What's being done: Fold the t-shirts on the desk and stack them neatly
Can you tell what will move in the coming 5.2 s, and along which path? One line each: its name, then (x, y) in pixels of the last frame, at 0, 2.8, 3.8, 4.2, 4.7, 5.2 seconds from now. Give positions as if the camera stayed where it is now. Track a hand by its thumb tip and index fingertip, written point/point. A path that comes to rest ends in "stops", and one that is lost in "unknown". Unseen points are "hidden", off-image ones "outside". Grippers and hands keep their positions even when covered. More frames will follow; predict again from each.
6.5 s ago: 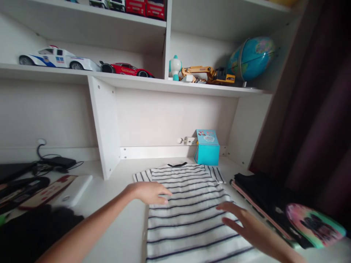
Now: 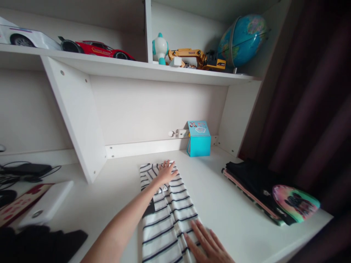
white t-shirt with dark stripes: (167, 212) (161, 236) (166, 200) (165, 200) (165, 200) (169, 163)
left hand: (179, 173)/(176, 165) (155, 217)/(166, 217) (142, 177)/(140, 176) (151, 178)/(149, 178) (144, 183)/(144, 177) (146, 160)/(148, 153)

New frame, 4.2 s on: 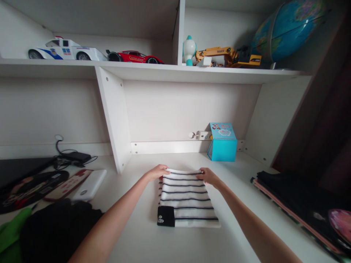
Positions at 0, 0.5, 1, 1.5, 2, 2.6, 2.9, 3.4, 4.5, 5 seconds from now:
white t-shirt with dark stripes: (185, 199) (187, 197) (205, 168) hidden hidden (233, 262) outside hidden hidden hidden
left hand: (173, 174)/(171, 174) (166, 179)/(165, 173) (171, 156)/(172, 149) (190, 207)/(195, 197) (202, 202)/(208, 194) (185, 183)/(181, 185) (181, 218)/(174, 206) (214, 246)/(211, 227) (247, 236)/(251, 218) (173, 226)/(178, 213)
right hand: (196, 174)/(197, 175) (195, 172)/(197, 172) (215, 158)/(215, 153) (238, 238)/(227, 218) outside/(176, 261) (245, 230)/(242, 226) (233, 227)/(232, 224) (271, 235)/(261, 223) unknown

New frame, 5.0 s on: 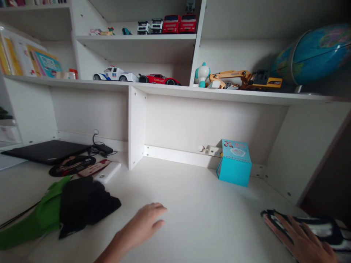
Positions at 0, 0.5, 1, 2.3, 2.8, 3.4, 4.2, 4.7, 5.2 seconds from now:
black t-shirt with white lettering: (87, 205) (90, 198) (109, 170) (210, 228) (263, 229) (198, 216) (204, 233) (195, 216) (193, 202)
left hand: (160, 222)/(167, 213) (97, 196)/(101, 196) (116, 151)/(117, 152) (199, 213)/(200, 214) (193, 188)/(193, 188) (186, 151)/(183, 156) (189, 193)/(193, 190) (178, 186)/(175, 175) (174, 175)/(172, 170)

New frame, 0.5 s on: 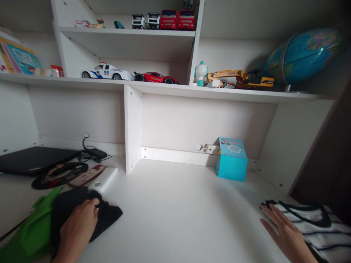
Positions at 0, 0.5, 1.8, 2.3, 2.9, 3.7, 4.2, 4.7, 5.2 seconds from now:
black t-shirt with white lettering: (88, 213) (110, 180) (223, 231) (282, 228) (212, 220) (213, 235) (200, 218) (196, 203) (196, 204)
left hand: (94, 209)/(98, 209) (114, 157)/(115, 158) (208, 215)/(208, 216) (202, 190)/(201, 190) (193, 153)/(189, 158) (195, 195)/(197, 191) (181, 188)/(176, 177) (175, 177)/(172, 172) (174, 177)/(169, 170)
right hand: (261, 222)/(260, 209) (237, 219)/(232, 205) (258, 216)/(261, 216) outside (317, 167)/(315, 162) (231, 221)/(225, 212) (218, 197)/(220, 188) (215, 186)/(218, 180) (188, 204)/(186, 191)

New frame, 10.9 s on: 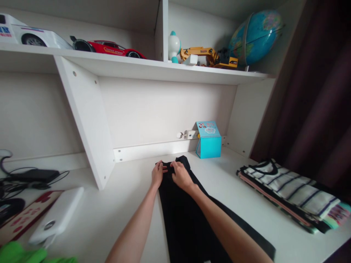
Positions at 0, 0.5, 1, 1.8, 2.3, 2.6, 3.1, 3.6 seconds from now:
black t-shirt with white lettering: (192, 216) (194, 220) (186, 216) (185, 202) (188, 207) (191, 217) (202, 233) (221, 253)
left hand: (161, 163)/(162, 161) (168, 168)/(169, 165) (165, 171)/(166, 167) (193, 173)/(188, 164) (196, 173)/(187, 162) (202, 183)/(192, 170) outside/(203, 261) outside
right hand: (175, 174)/(170, 167) (243, 251)/(235, 230) (221, 238)/(212, 233) (203, 236)/(198, 214) (206, 243)/(200, 218) (209, 244)/(202, 217) outside/(232, 258) (260, 239)/(246, 231)

